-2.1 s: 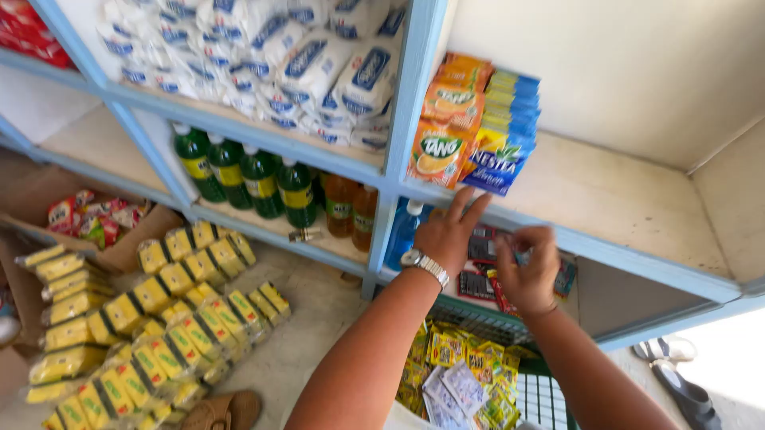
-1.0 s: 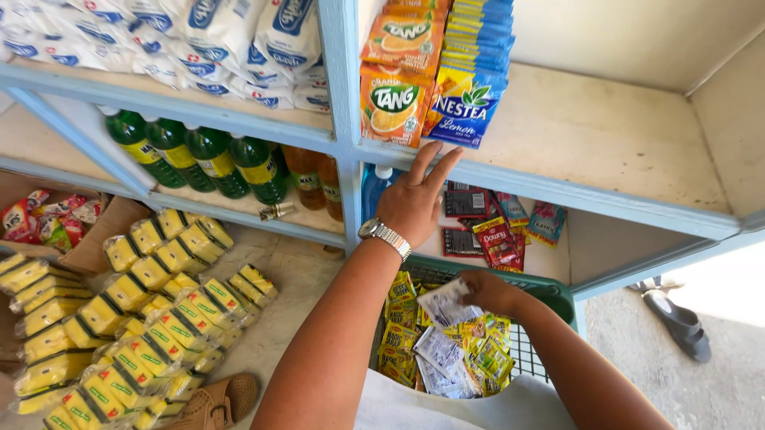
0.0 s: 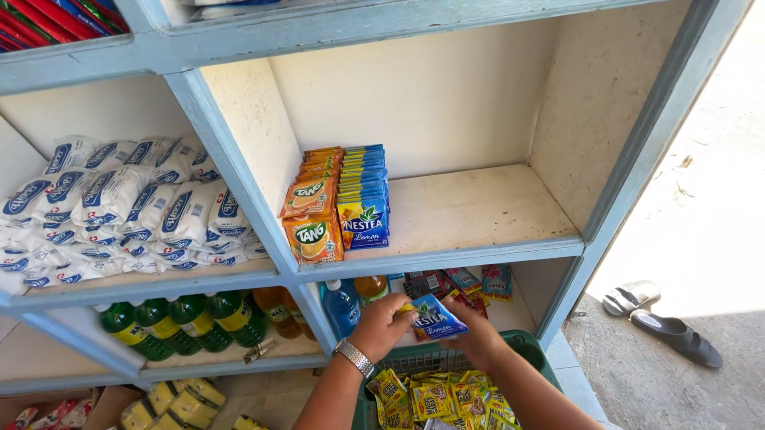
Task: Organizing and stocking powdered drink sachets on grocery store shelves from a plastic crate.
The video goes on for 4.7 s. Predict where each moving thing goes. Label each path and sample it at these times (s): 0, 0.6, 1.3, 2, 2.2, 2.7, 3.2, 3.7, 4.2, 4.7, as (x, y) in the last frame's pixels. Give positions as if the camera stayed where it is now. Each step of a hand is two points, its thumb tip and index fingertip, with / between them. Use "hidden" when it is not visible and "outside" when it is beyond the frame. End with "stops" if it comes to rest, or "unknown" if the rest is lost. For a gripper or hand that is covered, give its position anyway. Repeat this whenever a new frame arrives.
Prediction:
blue Nestea lemon sachet: (433, 317) (435, 316) (428, 315) (394, 275) (363, 245) (354, 236) stops
left hand: (415, 315)/(411, 311) (412, 313)/(408, 288) (411, 321)/(413, 296) (374, 283)/(382, 267) (367, 272)/(365, 245) (366, 272)/(361, 242) (377, 286)/(369, 250) (372, 280)/(370, 247) stops
right hand: (449, 299)/(431, 313) (453, 312)/(448, 318) (445, 313)/(448, 322) (424, 276)/(435, 281) (395, 244)/(403, 249) (388, 230)/(394, 231) (382, 231)/(384, 231) (376, 249)/(389, 228) (377, 241)/(389, 214) (376, 240)/(386, 212)

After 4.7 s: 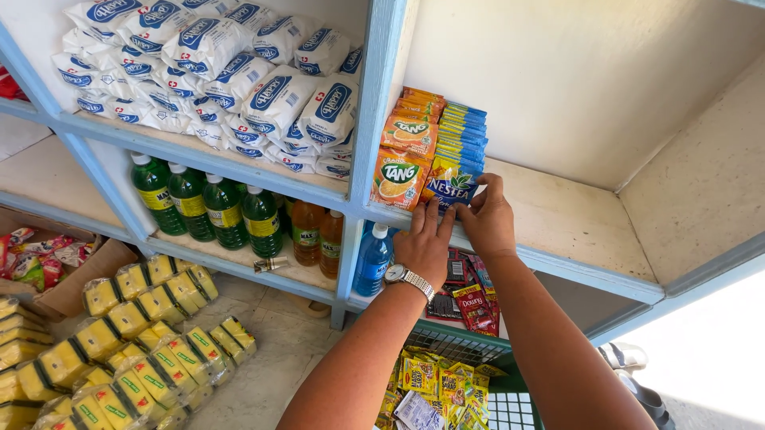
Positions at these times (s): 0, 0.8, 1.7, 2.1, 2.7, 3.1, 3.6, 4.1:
blue Nestea lemon sachet: (418, 413) (418, 413) (414, 420) (430, 414) (460, 326) (502, 307) (509, 311) (499, 261)
left hand: (439, 244)/(450, 207) (439, 242)/(451, 211) (427, 257)/(455, 227) (427, 260)/(456, 229) (431, 268)/(453, 234) (449, 288)/(468, 274) (476, 301)/(480, 295) (462, 261)/(463, 261)
right hand: (457, 206)/(481, 182) (460, 218)/(470, 199) outside/(410, 405) (420, 408)/(424, 408) (464, 329)/(459, 325) (494, 302)/(492, 297) (501, 302)/(508, 279) (508, 287)/(505, 281)

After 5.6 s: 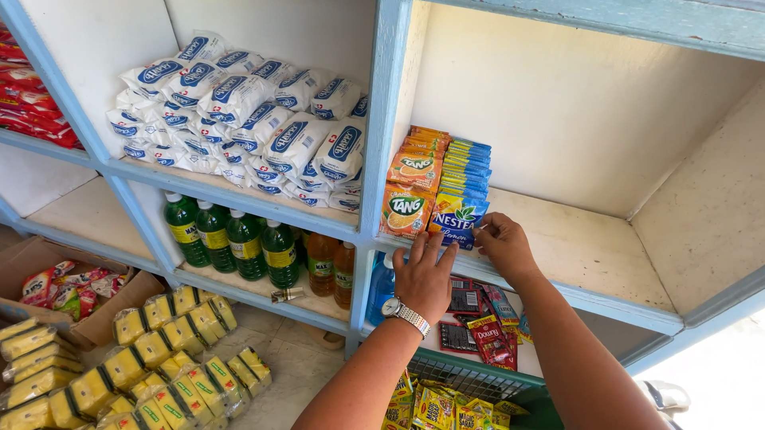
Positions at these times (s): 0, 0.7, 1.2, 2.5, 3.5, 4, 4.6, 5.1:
bunch of white-backed sachets: outside outside outside outside outside (442, 395) stops
right hand: (474, 232)/(476, 231) (457, 239)/(481, 221) (459, 238)/(484, 220) outside outside outside outside outside

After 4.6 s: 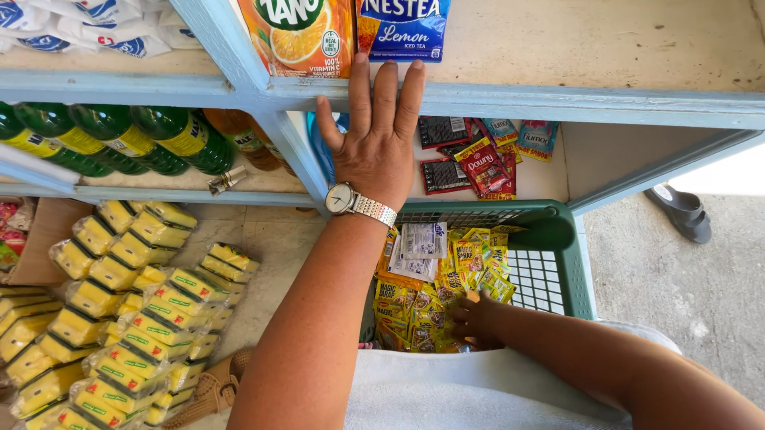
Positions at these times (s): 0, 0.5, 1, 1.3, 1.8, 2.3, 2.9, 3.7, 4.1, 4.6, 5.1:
blue Nestea lemon sachet: hidden hidden hidden hidden hidden hidden hidden (437, 213) (473, 186) (502, 173) (499, 178)
small stack of white-backed sachets: hidden hidden (408, 279) (398, 266) stops
white-backed drink sachets: hidden hidden hidden hidden hidden (444, 292) (422, 294) (422, 294) (422, 294) (422, 294) hidden
left hand: (395, 112)/(417, 63) (389, 114)/(411, 64) (394, 111)/(413, 63) (393, 115)/(416, 66) (395, 112)/(413, 73) (390, 116)/(413, 70) (392, 114)/(411, 72) (404, 143)/(421, 77) (431, 165)/(451, 133) (469, 194)/(488, 157) (479, 174)/(474, 173)
right hand: (478, 351)/(449, 338) (475, 343)/(469, 329) (421, 262)/(417, 255) (478, 329)/(453, 303) (493, 339)/(488, 331) (448, 288)/(444, 280) (497, 346)/(471, 323) (449, 215)/(439, 209) (476, 185)/(472, 174) (514, 167)/(512, 164) (531, 173)/(529, 165)

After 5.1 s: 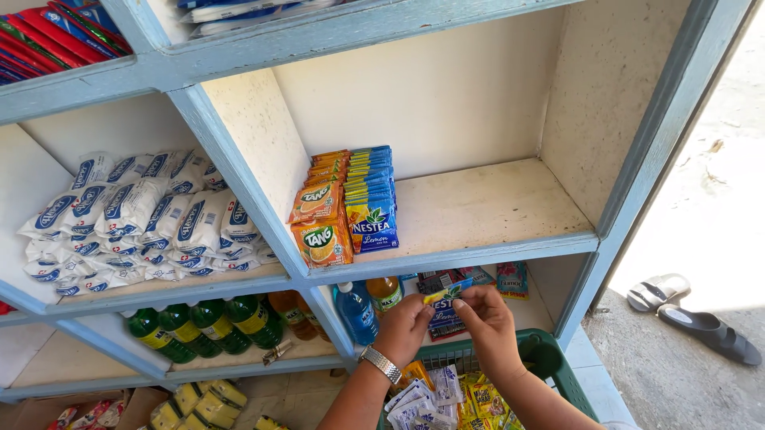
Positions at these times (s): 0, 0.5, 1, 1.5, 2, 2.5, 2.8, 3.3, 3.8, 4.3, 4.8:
blue Nestea lemon sachet: (445, 311) (435, 304) (438, 293) (447, 302) (446, 297) (447, 298) (453, 297) (452, 300) (436, 268) (375, 227) (376, 226)
left hand: (432, 310)/(430, 310) (419, 297)/(425, 300) (418, 294)/(426, 291) (433, 302)/(443, 296) (428, 297)/(438, 292) (440, 308)/(442, 292) (440, 306)/(442, 292) (438, 310)/(438, 300) (396, 290)/(394, 266) (383, 294)/(380, 254) (385, 290)/(372, 249)
right hand: (459, 303)/(461, 299) (445, 316)/(441, 304) (460, 307)/(458, 299) (468, 307)/(465, 297) (479, 297)/(472, 289) (466, 304)/(462, 300) (468, 299)/(472, 307) (472, 294)/(473, 302) (455, 287)/(459, 290) (397, 236)/(402, 236) (394, 238)/(400, 237)

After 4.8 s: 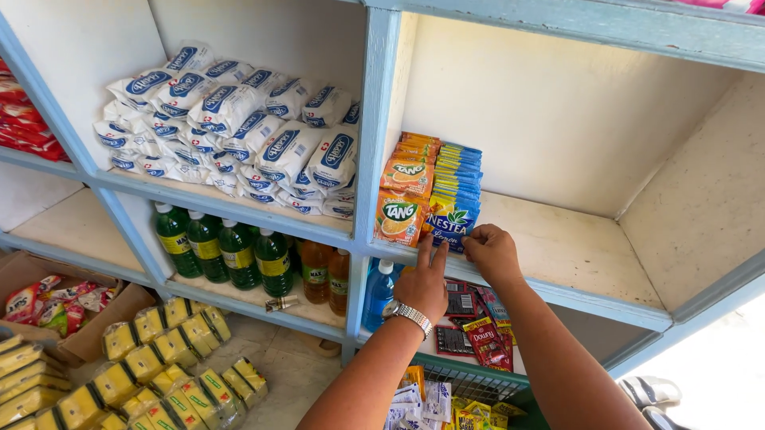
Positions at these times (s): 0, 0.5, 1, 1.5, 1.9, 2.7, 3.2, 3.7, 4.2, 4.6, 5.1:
white-backed drink sachet: hidden hidden hidden hidden hidden hidden (416, 404) (464, 323) (503, 319) (435, 378) (426, 419)
left hand: (440, 286)/(443, 243) (435, 290)/(445, 241) (434, 291)/(450, 245) (433, 292)/(452, 249) (430, 286)/(447, 250) (419, 291)/(449, 255) (420, 290)/(450, 257) (450, 311)/(459, 292) (477, 331)/(481, 321) (428, 384)/(438, 363) (416, 391)/(423, 385)
right hand: (462, 240)/(467, 242) (457, 241)/(468, 240) (457, 242)/(470, 239) (461, 234)/(468, 238) (452, 297)/(457, 288) outside (426, 399)/(430, 403) (482, 329)/(478, 329) (508, 321)/(507, 322) (446, 381)/(440, 375) (441, 416)/(440, 414)

